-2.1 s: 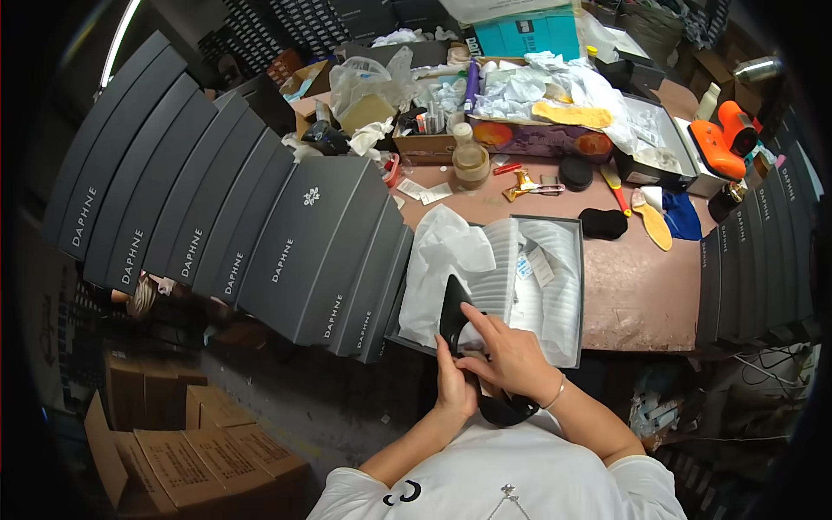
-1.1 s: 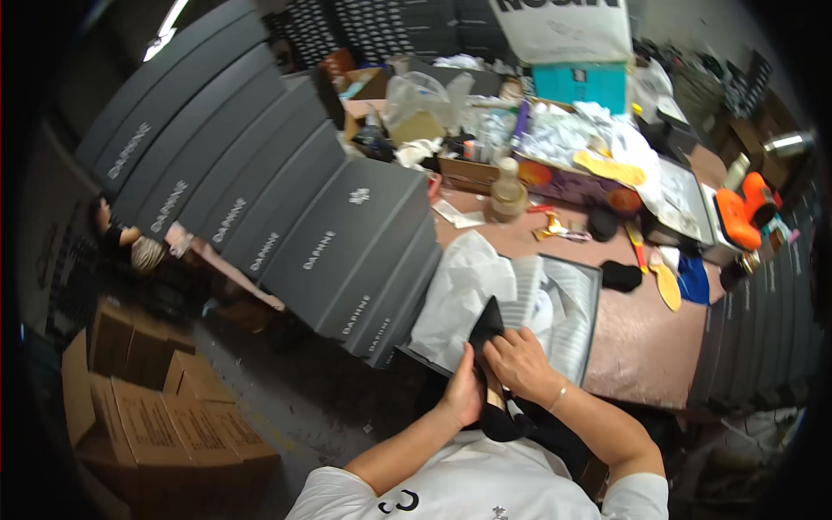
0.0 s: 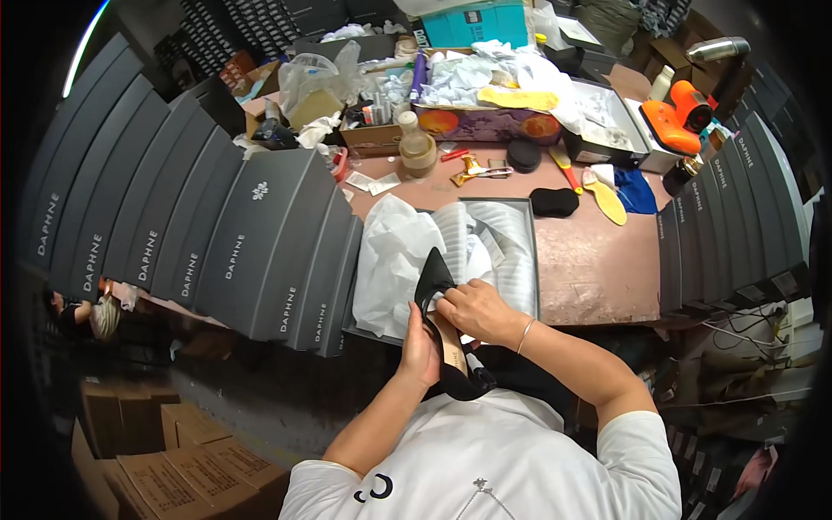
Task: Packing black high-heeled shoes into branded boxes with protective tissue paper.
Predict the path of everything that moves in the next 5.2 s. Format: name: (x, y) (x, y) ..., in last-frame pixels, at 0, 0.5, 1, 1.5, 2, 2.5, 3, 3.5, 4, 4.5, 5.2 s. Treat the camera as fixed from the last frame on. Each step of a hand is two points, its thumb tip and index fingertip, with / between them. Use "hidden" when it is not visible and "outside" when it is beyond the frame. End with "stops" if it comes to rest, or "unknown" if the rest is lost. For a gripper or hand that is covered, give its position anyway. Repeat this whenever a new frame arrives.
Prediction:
black high-heeled shoe: (446, 331) (422, 294) (406, 343) (436, 357) (438, 380) (440, 388) (426, 357) (428, 353) (413, 366) (422, 356) (421, 344)
white card toe insert: (437, 300) (461, 298) (492, 294) (492, 294) (492, 294) (492, 294) (492, 294) (492, 294) (492, 294) (465, 324) (411, 304)
left hand: (411, 300)/(453, 297) (387, 300)/(422, 290) (379, 297)/(386, 288) (410, 313)/(416, 300) (410, 304)/(419, 293) (411, 315)/(417, 302) (396, 282)/(408, 269) (408, 294)/(418, 282) (382, 303)/(393, 290) (392, 340)/(426, 331) (410, 327)/(425, 324)
right hand: (451, 317)/(451, 309) (408, 330)/(416, 299) (377, 363)/(402, 347) (412, 380)/(433, 366) (426, 360)/(424, 341) (427, 361)/(427, 336) (442, 362)/(433, 338) (431, 385)/(432, 354) (437, 399)/(417, 378) (485, 335)/(476, 333) (454, 306)/(454, 285)

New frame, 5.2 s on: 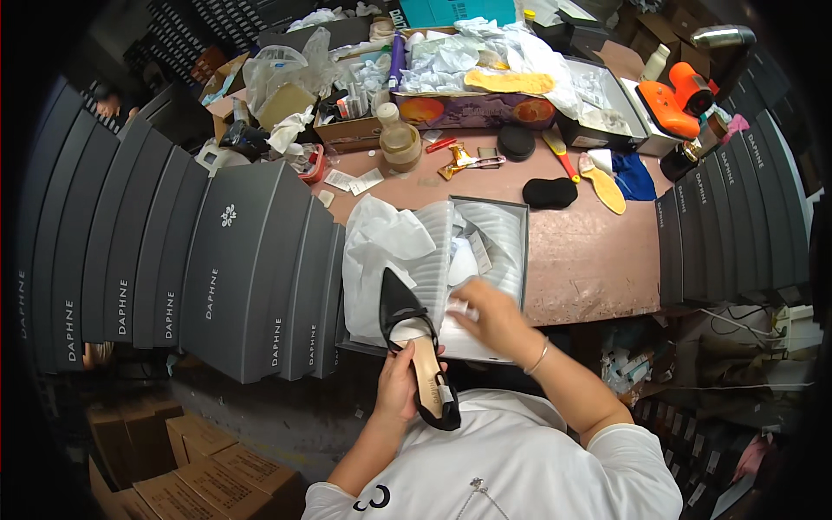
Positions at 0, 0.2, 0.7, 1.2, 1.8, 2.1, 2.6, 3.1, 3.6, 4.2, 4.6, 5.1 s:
black high-heeled shoe: (419, 351) (416, 346) (436, 358) (408, 326) (427, 333) (389, 290) stops
black high-heeled shoe: hidden hidden hidden hidden hidden hidden hidden hidden hidden hidden (506, 254) (428, 290)
white tissue shoe bag: hidden hidden hidden hidden hidden hidden hidden (517, 243) (517, 243) (511, 260) (537, 282) (448, 300)
ribbed white foam sheet: (462, 263) (462, 263) (462, 263) (462, 263) (462, 263) (462, 263) (491, 270) (497, 272) (504, 273) (530, 261) stops
open grey shoebox: (477, 277) (477, 277) (477, 277) (477, 277) (477, 277) (483, 282) (511, 278) stops
crumpled white paper wad: (462, 263) (462, 255) (468, 256) (451, 290) (417, 307) hidden hidden hidden hidden hidden hidden hidden
white card toe insert: (410, 330) (403, 322) (422, 331) (396, 307) hidden hidden hidden hidden hidden hidden hidden hidden
left hand: (407, 340)/(422, 334) (402, 326)/(437, 332) (413, 337)/(435, 331) (377, 315)/(420, 308) (404, 319)/(437, 320) (461, 379)/(464, 349) (515, 309)/(512, 293) (504, 286)/(511, 275) (591, 291)/(599, 261) (497, 347)/(498, 332) (426, 259)/(437, 240) (431, 294)/(438, 280)
right hand: (453, 317)/(452, 294) (471, 258)/(468, 242) (421, 338)/(399, 286) (454, 307)/(451, 279) (421, 323)/(418, 269) (499, 309)/(496, 284) (553, 306)/(549, 293) (580, 293)/(578, 286) (509, 336)/(502, 317) (472, 240)/(469, 218) (520, 210)/(529, 177) (523, 348)/(508, 331)

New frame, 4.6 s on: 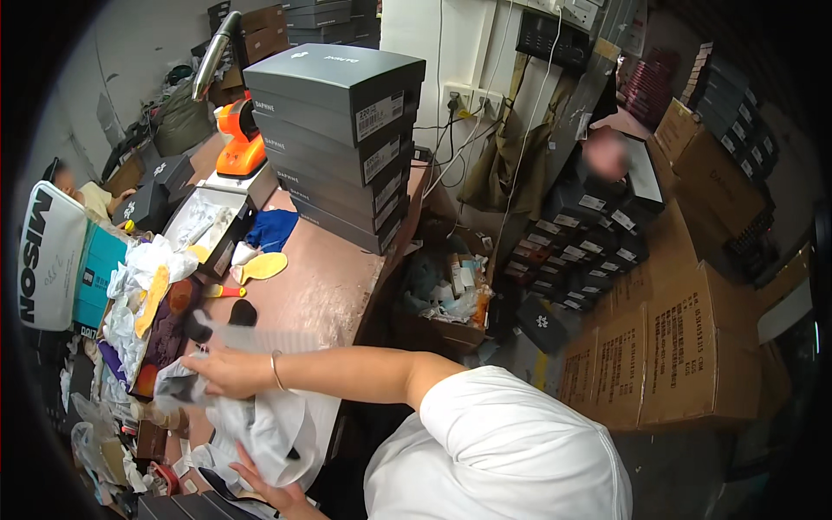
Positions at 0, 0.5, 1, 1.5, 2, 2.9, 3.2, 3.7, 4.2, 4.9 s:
black high-heeled shoe: (241, 413) (242, 481) (251, 467) (273, 354) (264, 411) (293, 473) (287, 480) (301, 475) (306, 473) (307, 482)
white tissue shoe bag: (247, 416) (231, 483) (242, 469) (178, 448) (223, 438) stops
crumpled white paper wad: hidden hidden hidden (278, 347) (278, 347) hidden hidden hidden (266, 413) (256, 423)
left hand: (235, 464)/(228, 446) (254, 478)/(250, 465) (200, 501)/(202, 481) outside/(134, 500) (212, 438)/(226, 419) (261, 490)/(273, 460) (252, 497)/(268, 459) (272, 488)/(275, 467) (271, 483)/(293, 458) (270, 495)/(286, 465)
right hand: (211, 388)/(191, 369) (291, 450)/(281, 451) (295, 456)/(260, 435) (286, 351)/(279, 339) (280, 374)/(262, 364) (292, 465)/(255, 470) (288, 475)/(239, 469) (296, 471)/(255, 473) (279, 428)/(251, 417) (299, 475)/(291, 470)

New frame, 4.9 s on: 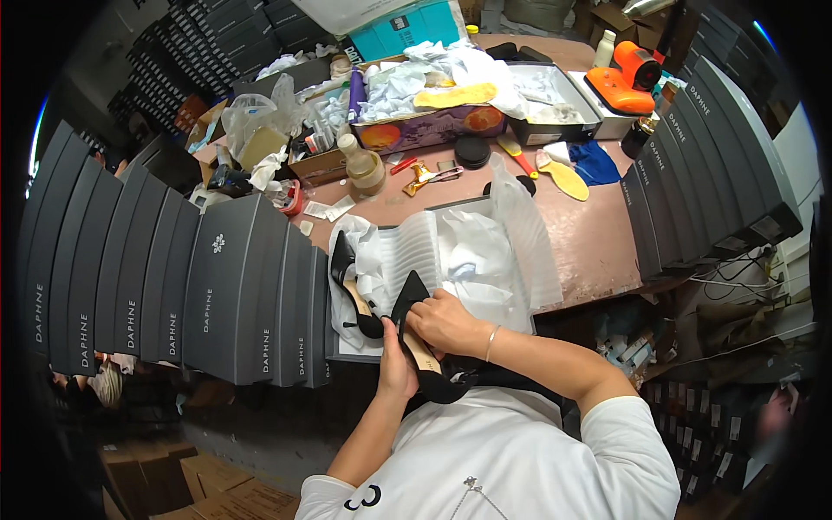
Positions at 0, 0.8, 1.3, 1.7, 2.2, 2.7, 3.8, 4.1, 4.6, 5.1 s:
black high-heeled shoe: (420, 344) (430, 342) (422, 321) (419, 338) (415, 346) (427, 365) (414, 367) (409, 342) (410, 338) (426, 342)
white card toe insert: (427, 314) (425, 314) (457, 243) (457, 243) (457, 243) (457, 243) (453, 233) (446, 237) (397, 314) hidden
left hand: (380, 318)/(425, 316) (391, 313)/(433, 321) (381, 313)/(404, 294) (377, 288)/(395, 282) (378, 289)/(390, 278) (377, 306)/(384, 294) (363, 326)/(410, 317) (374, 329)/(412, 317) (399, 323)/(420, 326) (408, 326)/(429, 324)
right hand: (420, 332)/(421, 323) (436, 326)/(436, 319) (400, 322)/(402, 308) (381, 346)/(402, 329) (416, 349)/(415, 328) (402, 330)/(409, 329) (446, 272)/(450, 263) (463, 266)/(453, 253) (461, 263)/(460, 252) (416, 303)/(406, 280)

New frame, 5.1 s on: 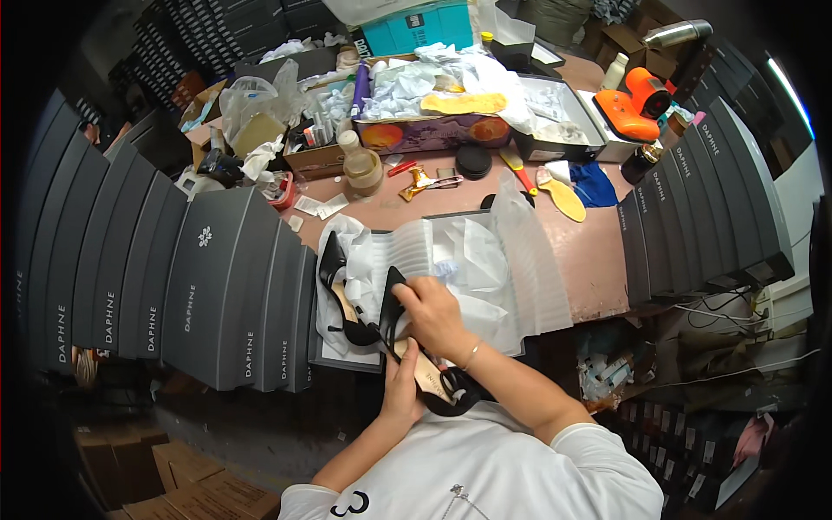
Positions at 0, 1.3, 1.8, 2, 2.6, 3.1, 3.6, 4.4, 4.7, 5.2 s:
black high-heeled shoe: (339, 292) (339, 292) (343, 285) (340, 287) (313, 272) (335, 315) (339, 344) (403, 346) (402, 348) (418, 326)
black high-heeled shoe: (416, 354) (404, 344) (452, 304) (453, 309) (460, 299) (457, 266) (365, 291) (444, 330) (443, 331) (548, 267)
crumpled white paper wad: (446, 270) (396, 320) hidden hidden hidden hidden hidden hidden hidden hidden
left hand: (399, 337)/(420, 335) (385, 334)/(414, 333) (358, 309)/(362, 292) (343, 314)/(354, 303) (339, 289)/(334, 270) (363, 334)/(364, 303) (353, 348)/(358, 307) (382, 323)/(412, 317) (381, 323)/(411, 314) (415, 339)/(423, 338)
right hand: (408, 313)/(401, 290) (409, 335)/(404, 305) (452, 287)/(457, 248) (471, 297)/(465, 275) (464, 326)/(479, 317) (460, 297)/(485, 285) (409, 295)/(397, 265) (453, 311)/(423, 318) (446, 318)/(428, 321) (538, 261)/(549, 256)

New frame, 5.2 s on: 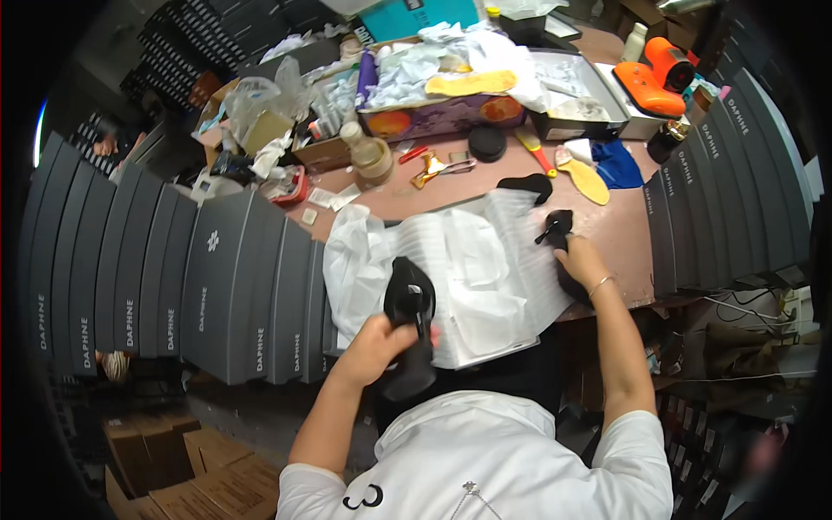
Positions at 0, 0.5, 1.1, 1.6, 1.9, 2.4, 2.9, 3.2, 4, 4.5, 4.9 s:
black high-heeled shoe: (411, 328) (511, 290) (507, 365) (502, 336) (502, 311) (627, 234) hidden hidden hidden hidden hidden
black high-heeled shoe: (564, 253) (564, 264) (564, 264) (564, 264) (564, 264) (564, 264) (564, 264) (565, 253) (475, 336) (533, 270) (533, 316)
white tissue shoe bag: (355, 270) (355, 270) (355, 270) (355, 270) (355, 270) (355, 270) (355, 270) (355, 270) (355, 270) (377, 170) (443, 222)
white tissue shoe bag: (478, 273) (478, 273) (405, 180) (454, 260) (489, 295) (626, 270) (634, 275) stops
left hand: (414, 338)/(425, 336) (435, 231)/(450, 202) (411, 134)/(400, 126) (384, 297)/(383, 284) (448, 352)/(463, 340) (559, 411)/(587, 390) (389, 258)/(380, 233) (433, 271)/(430, 247) (386, 261)/(384, 233) (346, 217)/(325, 232) (400, 248)/(406, 220)
right hand: (554, 247)/(566, 242) (506, 368)/(504, 310) (554, 449)/(512, 355) (508, 368)/(498, 316) (498, 355)/(491, 317) (604, 253)/(623, 225) (569, 354)/(570, 335) (570, 282)/(573, 259) (548, 354)/(513, 346) (594, 298)/(571, 280) (614, 323)/(570, 322)

